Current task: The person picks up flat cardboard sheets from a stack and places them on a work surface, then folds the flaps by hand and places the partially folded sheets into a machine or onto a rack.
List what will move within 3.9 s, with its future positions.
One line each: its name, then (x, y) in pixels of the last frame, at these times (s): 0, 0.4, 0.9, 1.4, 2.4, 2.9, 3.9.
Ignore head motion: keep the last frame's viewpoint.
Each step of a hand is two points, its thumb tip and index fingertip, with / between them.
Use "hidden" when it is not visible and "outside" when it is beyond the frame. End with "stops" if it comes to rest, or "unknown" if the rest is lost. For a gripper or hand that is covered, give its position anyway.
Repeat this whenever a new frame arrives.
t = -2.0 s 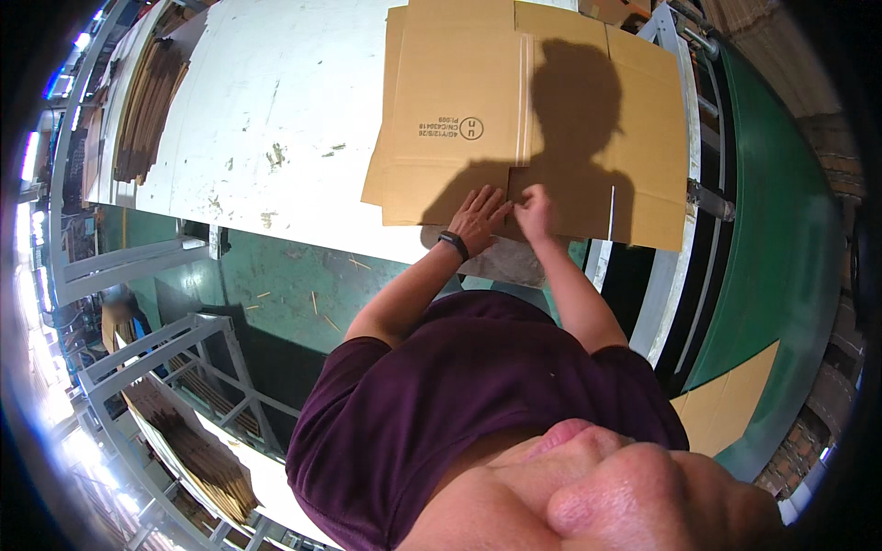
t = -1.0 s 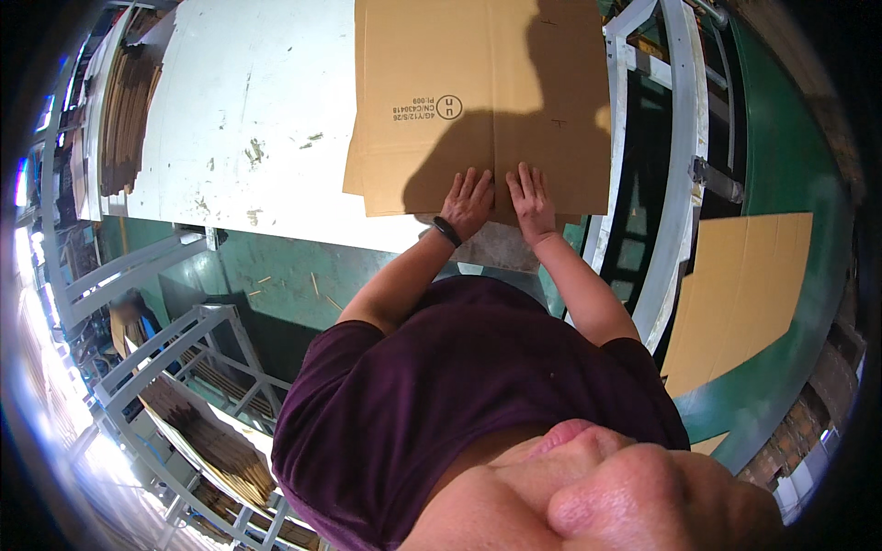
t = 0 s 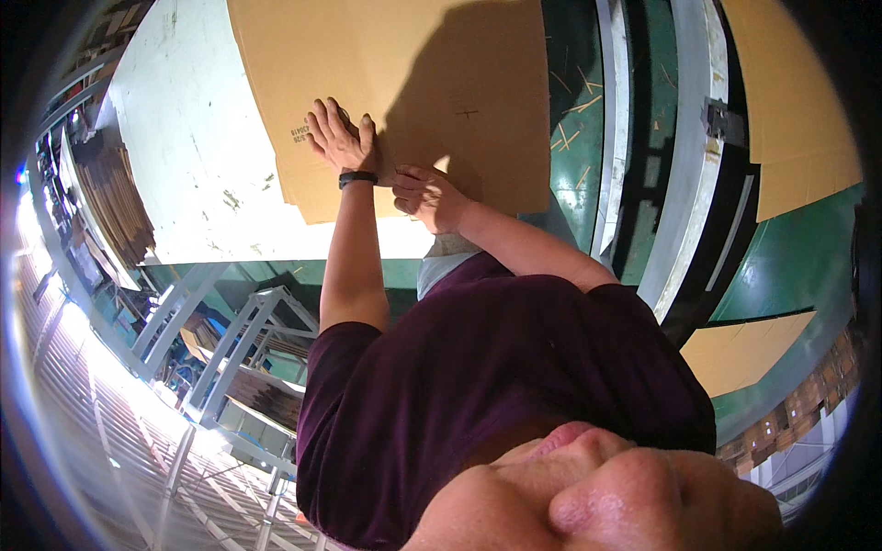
brown printed cardboard box blank: (393, 90) (383, 61) (368, 49) (358, 93) (361, 150) (356, 113) (350, 74)
left hand: (369, 116)/(329, 100) (374, 122)/(334, 104) (380, 130)/(338, 106) (378, 114)/(340, 96) (424, 199)/(418, 169) (427, 201)/(422, 167) (415, 199)/(411, 169)
right hand: (413, 214)/(407, 205) (383, 102)/(389, 93) (376, 58)/(386, 48) (402, 185)/(401, 169) (486, 132)/(552, 95) (504, 86)/(568, 63) (497, 82)/(537, 53)

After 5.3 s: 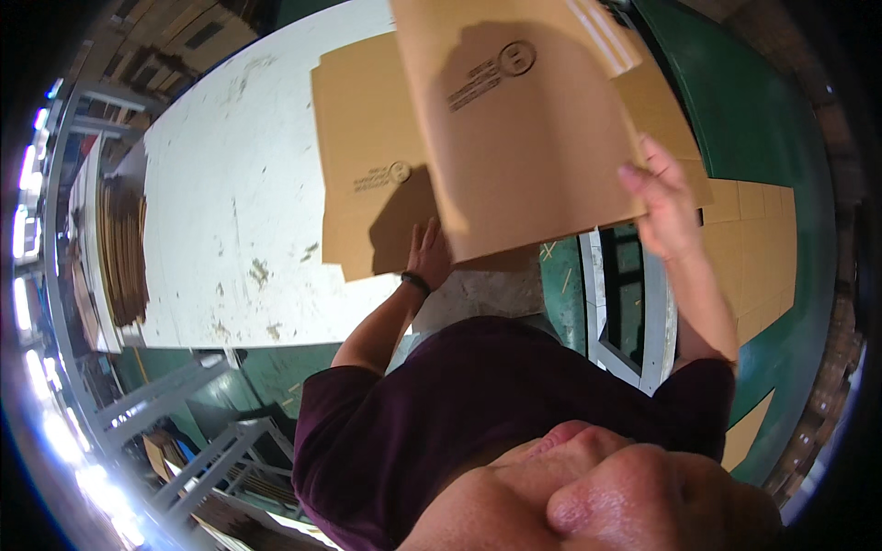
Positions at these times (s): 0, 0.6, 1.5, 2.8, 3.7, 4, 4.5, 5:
brown printed cardboard box blank: (551, 124) (462, 155) (467, 156) (438, 167) (450, 121) (455, 84) (431, 95) (439, 147)
left hand: (455, 256)/(453, 230) (424, 292)/(427, 278) (456, 252)/(454, 231) (418, 236)/(406, 208) (374, 172)/(342, 173) (376, 185)/(344, 183) (385, 169)/(352, 166) (385, 157)/(349, 160)
right hand: (621, 163)/(608, 121) (440, 248)/(437, 238) (663, 203)/(663, 204) (444, 256)/(436, 244) (426, 242)/(427, 239) (408, 109)/(417, 102) (415, 123)/(419, 119) (429, 193)/(435, 189)

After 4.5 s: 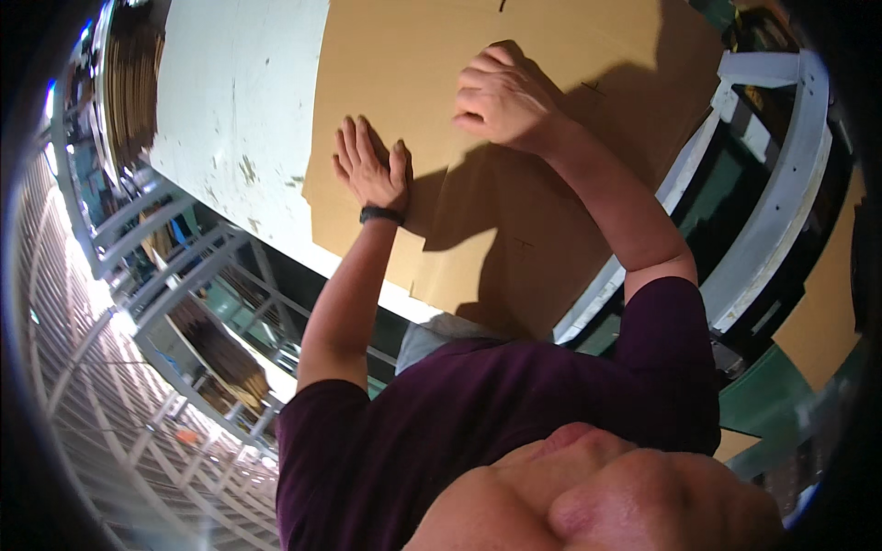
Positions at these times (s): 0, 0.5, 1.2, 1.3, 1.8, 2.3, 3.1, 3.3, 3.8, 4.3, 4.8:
brown printed cardboard box blank: (482, 138) (476, 194) (484, 167) (475, 182) (476, 212) (524, 183) (529, 180) (507, 180) (534, 163) (532, 141) (513, 142)
left hand: (401, 144)/(359, 118) (405, 132)/(356, 110) (411, 136)/(364, 111) (414, 135)/(370, 108) (443, 154)/(414, 116) (458, 291)/(461, 287) (426, 297)/(431, 297) (456, 157)/(454, 124) outside outside outside
right hand: (460, 121)/(474, 112) (429, 226)/(439, 225) (426, 290)/(439, 286) (442, 325)/(453, 325) (623, 437)/(641, 427) (550, 258)/(581, 260) (545, 267)/(575, 270) (536, 266)/(567, 271) (536, 277)/(567, 286) (515, 276)/(558, 283) (506, 279)/(549, 279)

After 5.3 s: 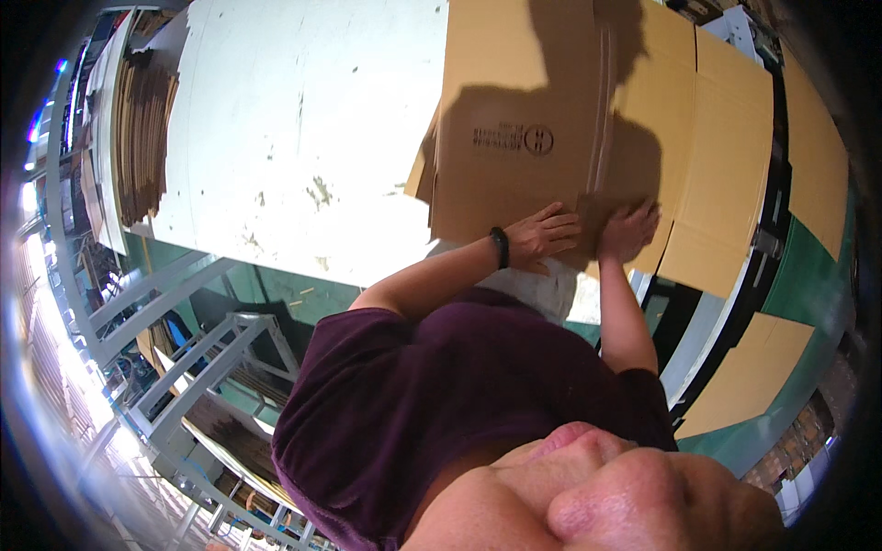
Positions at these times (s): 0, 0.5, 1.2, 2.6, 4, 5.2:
brown printed cardboard box blank: (599, 138) (598, 155) (579, 149) (570, 134) (566, 122) (411, 98)
brown printed cardboard box blank: (816, 152) (816, 152) (816, 152) (816, 152) (816, 152) (777, 144)
left hand: (555, 258)/(577, 244) (553, 248)/(556, 244) (550, 245)/(558, 233) (546, 256)/(564, 226) (581, 152)/(586, 117) (506, 239)/(514, 221)
right hand: (626, 207)/(652, 200) (620, 198)/(648, 192) (618, 250)/(625, 228) (618, 137)/(645, 119) (658, 170)/(665, 160) (778, 193)/(785, 190)

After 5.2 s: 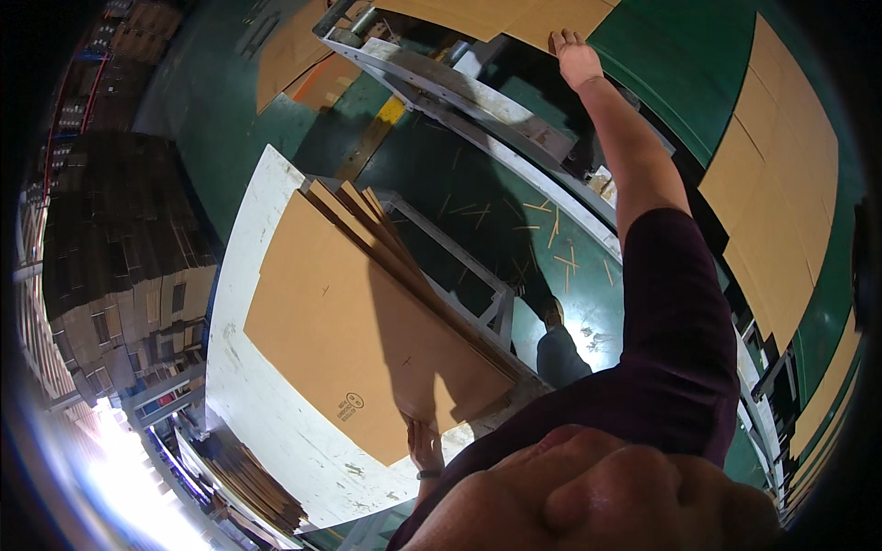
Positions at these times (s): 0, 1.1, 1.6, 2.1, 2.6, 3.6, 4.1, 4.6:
brown printed cardboard box blank: (510, 14) (416, 337) (388, 381) (394, 331) (363, 399) (365, 381) (365, 379) (375, 350)
left hand: (434, 433)/(424, 421) (443, 415)/(431, 402) (465, 458)/(463, 445) (452, 423)/(446, 416) (450, 413)/(443, 406) (402, 381)/(360, 354) (414, 386)/(360, 350) (417, 384)/(368, 350)
right hand: (560, 53)/(557, 38) (440, 406)/(447, 374) (444, 418)/(454, 418) (616, 250)/(612, 240) (456, 431)/(435, 434) (455, 405)/(427, 395) (377, 336)/(393, 324) (461, 291)/(473, 254)

